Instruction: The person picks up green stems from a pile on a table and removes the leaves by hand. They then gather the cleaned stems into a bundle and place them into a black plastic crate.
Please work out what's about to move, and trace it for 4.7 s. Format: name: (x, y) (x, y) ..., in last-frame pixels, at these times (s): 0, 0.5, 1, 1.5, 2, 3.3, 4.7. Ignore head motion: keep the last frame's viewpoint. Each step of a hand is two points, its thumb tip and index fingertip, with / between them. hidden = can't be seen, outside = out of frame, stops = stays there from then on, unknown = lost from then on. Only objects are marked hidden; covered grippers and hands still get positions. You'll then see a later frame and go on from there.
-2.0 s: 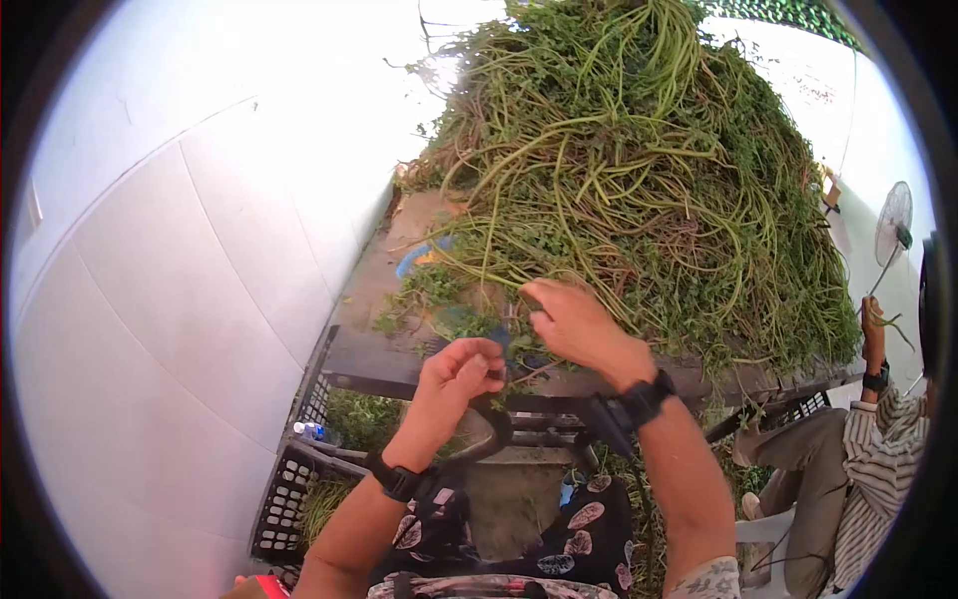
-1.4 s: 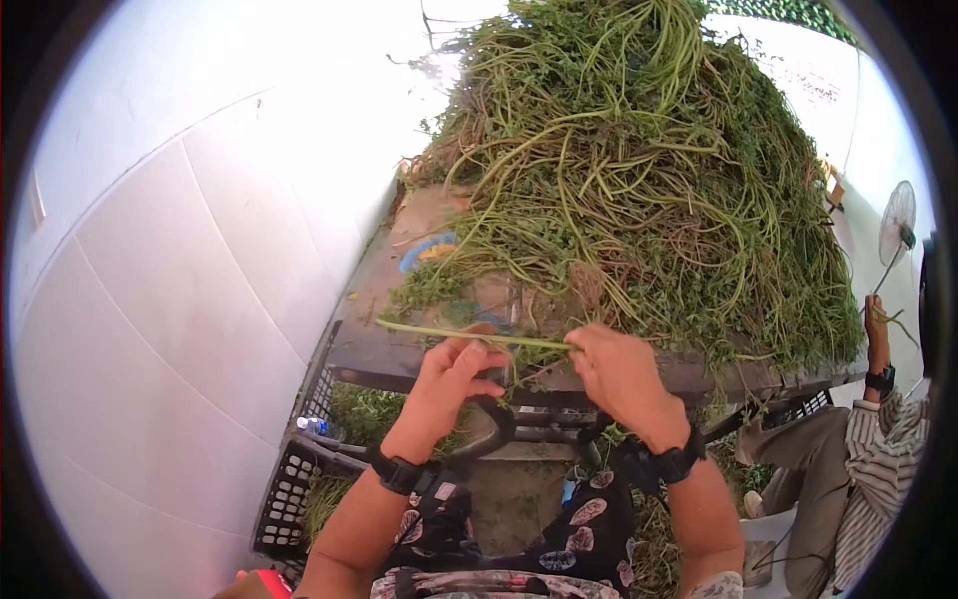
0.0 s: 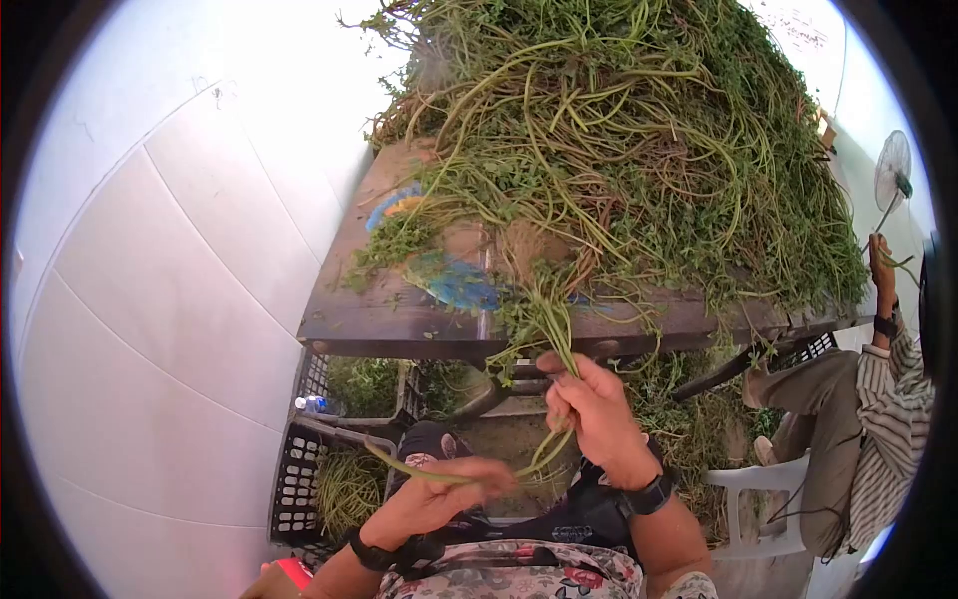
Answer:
long branching green stem: (501, 476) (500, 467) (475, 434) (465, 430) (459, 429) (469, 415) (423, 427)
left hand: (485, 488)/(507, 475) (481, 467)/(497, 466) (471, 428)/(482, 433) (470, 423)/(487, 428) (461, 418)/(475, 433) (480, 425)/(488, 433) (446, 427)/(447, 442)
right hand: (560, 381)/(542, 370) (615, 425)/(609, 421) (653, 405)/(650, 400) (522, 470)/(523, 452) (535, 469)/(534, 460) (503, 491)/(494, 481) (549, 458)/(546, 452)

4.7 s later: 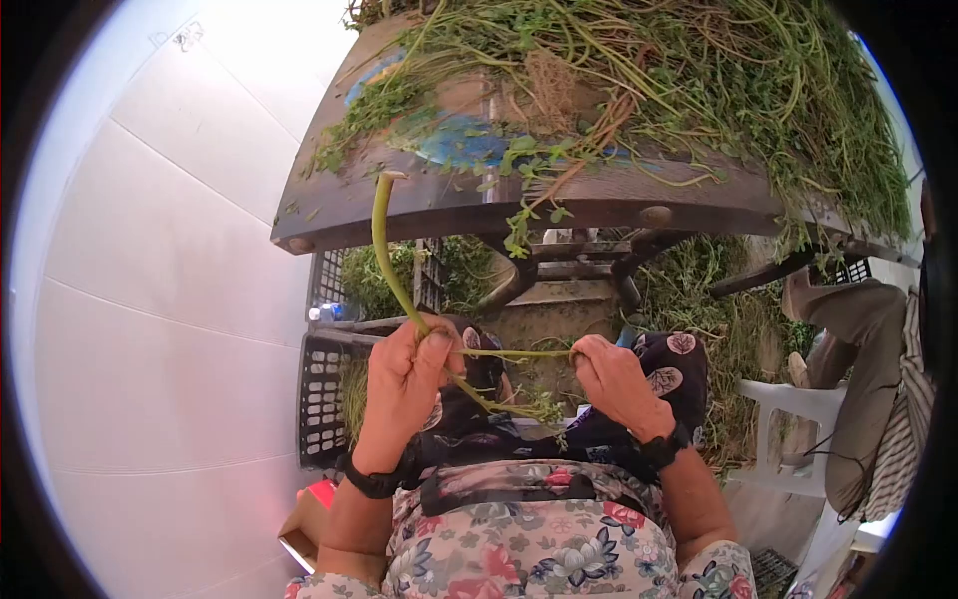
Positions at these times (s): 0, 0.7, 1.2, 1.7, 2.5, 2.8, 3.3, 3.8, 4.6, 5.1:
long branching green stem: (424, 328) (509, 347) (421, 322) (404, 313) (397, 316) (421, 321) (429, 327) (416, 315) (369, 313) (412, 347)
small clump of green leaves: hidden hidden hidden hidden hidden hidden hidden hidden (553, 399) (594, 353)
left hand: (444, 328)/(452, 346) (527, 367)/(524, 356) (445, 317)/(458, 331) (425, 309)/(442, 323) (426, 314)/(443, 326) (449, 320)/(465, 333) (458, 326)/(470, 337) (439, 311)/(455, 325) (354, 290)/(382, 307) (427, 342)/(442, 347)
right hand: (583, 360)/(580, 352) (593, 324)/(590, 322) (595, 341)/(584, 335) (548, 388)/(538, 374) (581, 356)/(571, 353) (546, 383)/(526, 365) (562, 357)/(554, 358) (537, 394)/(525, 364) (556, 399)/(550, 395) (592, 332)/(580, 331)

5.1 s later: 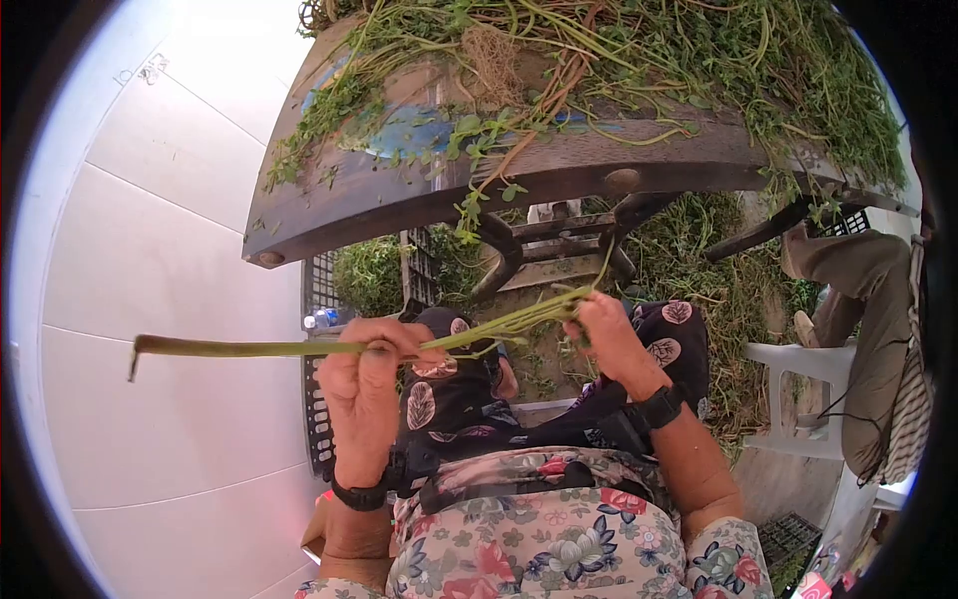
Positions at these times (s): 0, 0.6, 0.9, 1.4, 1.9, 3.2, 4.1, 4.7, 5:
long branching green stem: (382, 347) (279, 345) (271, 375) hidden hidden hidden hidden hidden hidden
small clump of green leaves: (581, 332) (621, 303) (618, 303) (601, 304) (486, 337) hidden hidden hidden hidden
bunch of leafy brownish-green stems: hidden hidden hidden hidden hidden (299, 90) (299, 90) (350, 89) (360, 92)
left hand: (380, 343)/(402, 345) (257, 334)/(284, 335) (277, 368)/(286, 378) (393, 339)/(411, 320) (496, 338)/(506, 316) (320, 248)/(367, 250) (282, 181)/(317, 177) (318, 157)/(333, 154) (446, 189)/(462, 175)
right hand: (575, 311)/(564, 311) (631, 279)/(619, 277) (631, 278)/(619, 278) (613, 279)/(601, 282) (497, 353)/(486, 311) (558, 21)/(556, 2) (662, 32)/(655, 51) (532, 39)/(515, 43) (431, 66)/(423, 72)

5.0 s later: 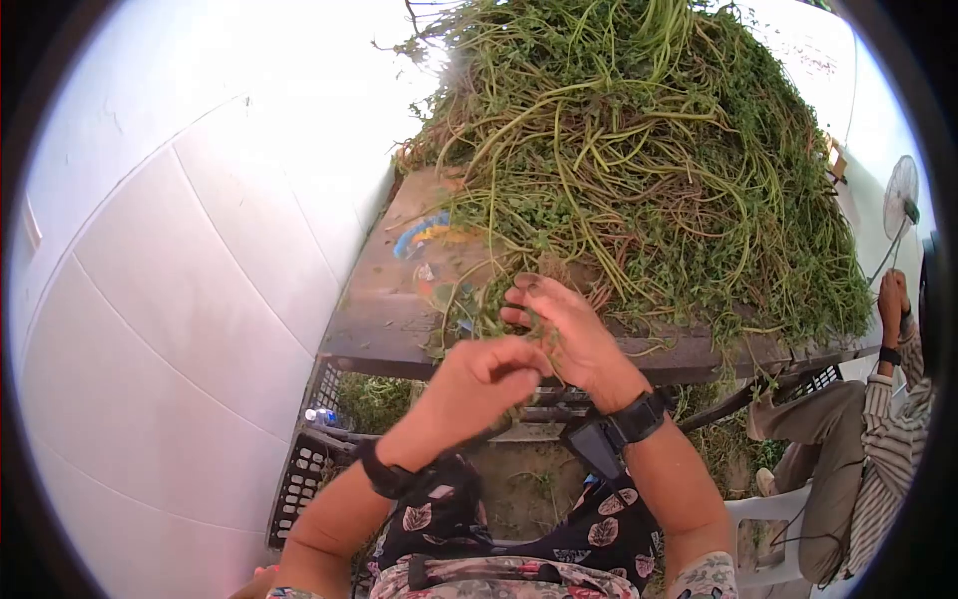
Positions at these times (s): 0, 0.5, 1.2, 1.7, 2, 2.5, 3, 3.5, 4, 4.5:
bunch of leafy brownish-green stems: (501, 307) (529, 367) (594, 373) (536, 365) (547, 367) (516, 377) (521, 399) (607, 429) (674, 445) (706, 499)
left hand: (534, 378)/(543, 372) (564, 480)/(575, 469) (518, 366)/(514, 334) (548, 353)/(552, 335) (550, 384)/(551, 351) (505, 394)/(517, 369) (506, 416)/(521, 383) (575, 467)/(596, 432) (622, 490)/(644, 467) (628, 499)/(649, 466)
right hand: (531, 292)/(518, 285) (544, 366)/(546, 336) (614, 379)/(605, 339) (575, 376)/(567, 353) (590, 317)/(583, 299) (623, 299)/(619, 278) (602, 409)/(578, 384) (609, 411)/(598, 400) (700, 432)/(665, 425) (806, 504)/(781, 487)

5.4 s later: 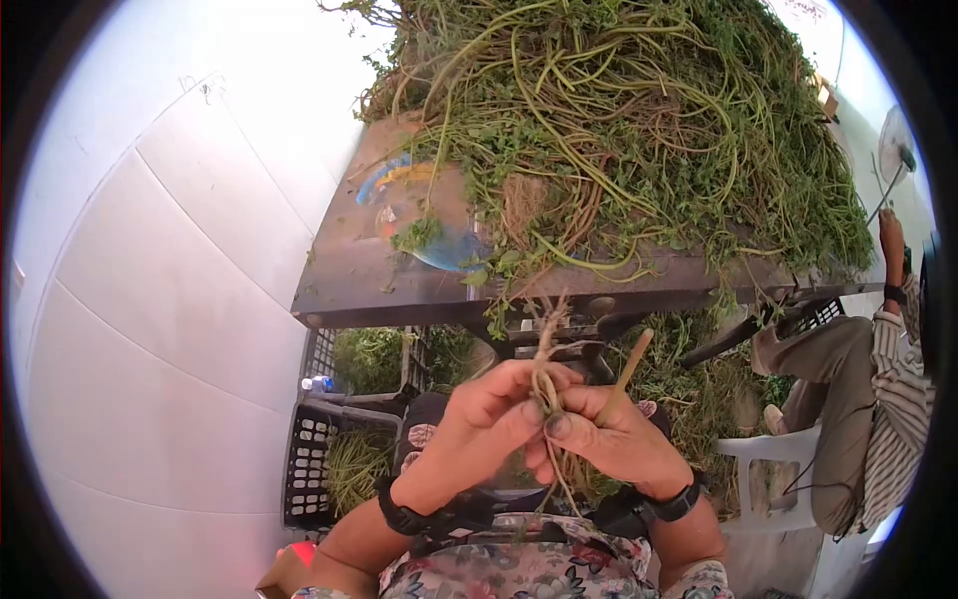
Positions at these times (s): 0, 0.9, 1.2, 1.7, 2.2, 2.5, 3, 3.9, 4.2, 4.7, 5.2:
bunch of leafy brownish-green stems: (551, 412) (542, 397) (540, 401) (548, 403) (537, 398) (543, 396) (564, 406) (545, 393) (621, 387) (539, 390) (550, 422)
left hand: (541, 405)/(560, 389) (533, 403)/(532, 374) (535, 401)/(537, 384) (532, 382)/(533, 367) (525, 374)/(525, 368) (532, 389)/(522, 373) (543, 396)/(547, 403) (529, 380)/(525, 365) (530, 409)/(528, 399) (509, 372)/(520, 371) (537, 401)/(539, 384)
right hand: (550, 417)/(524, 422) (566, 404)/(563, 385) (560, 413)/(560, 395) (552, 408)/(544, 408) (541, 401)/(548, 378) (563, 398)/(564, 381) (578, 360)/(573, 382) (549, 405)/(541, 389) (640, 319)/(632, 346) (546, 402)/(533, 377) (546, 391)/(533, 383)

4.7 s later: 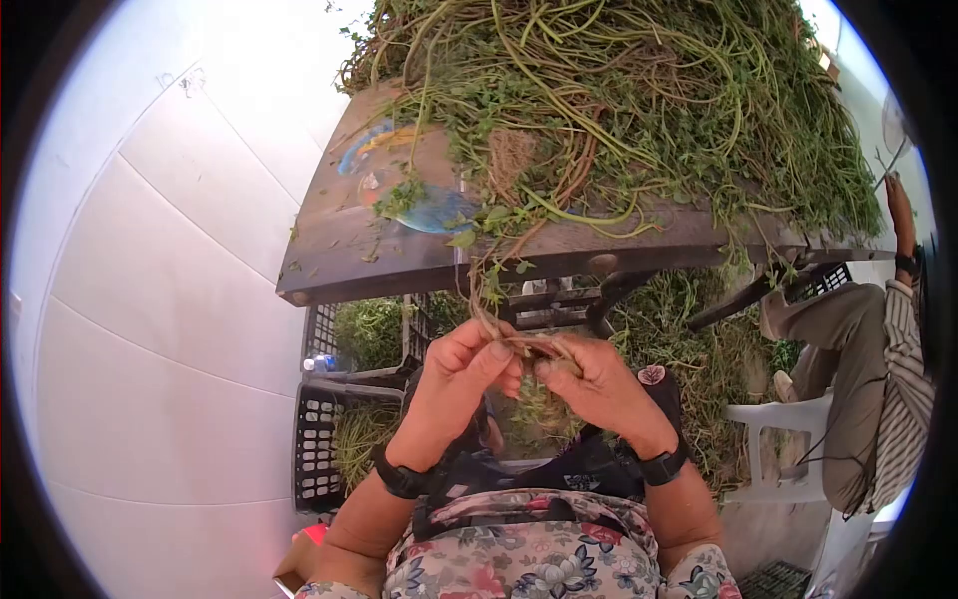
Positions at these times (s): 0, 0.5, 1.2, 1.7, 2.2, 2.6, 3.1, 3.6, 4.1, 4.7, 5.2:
bunch of leafy brownish-green stems: (536, 359) (550, 394) (539, 394) (537, 403) (517, 434) (542, 384) (545, 385) (514, 383) (480, 371) (489, 374) (492, 384)
left hand: (502, 341)/(514, 339) (534, 372)/(534, 353) (526, 369)/(522, 353) (512, 370)/(510, 353) (532, 380)/(541, 371) (559, 409)/(549, 330) (550, 404)/(562, 403) (528, 376)/(537, 378) (477, 354)/(480, 356) (455, 348)/(488, 341) (468, 355)/(495, 355)
right hand: (544, 372)/(530, 345) (544, 359)/(530, 351) (538, 374)/(525, 353) (527, 372)/(522, 367) (477, 437)/(473, 419) (541, 347)/(538, 336) (574, 314)/(556, 328) (560, 322)/(545, 289) (507, 398)/(512, 375) (521, 396)/(525, 362) (569, 353)/(565, 350)

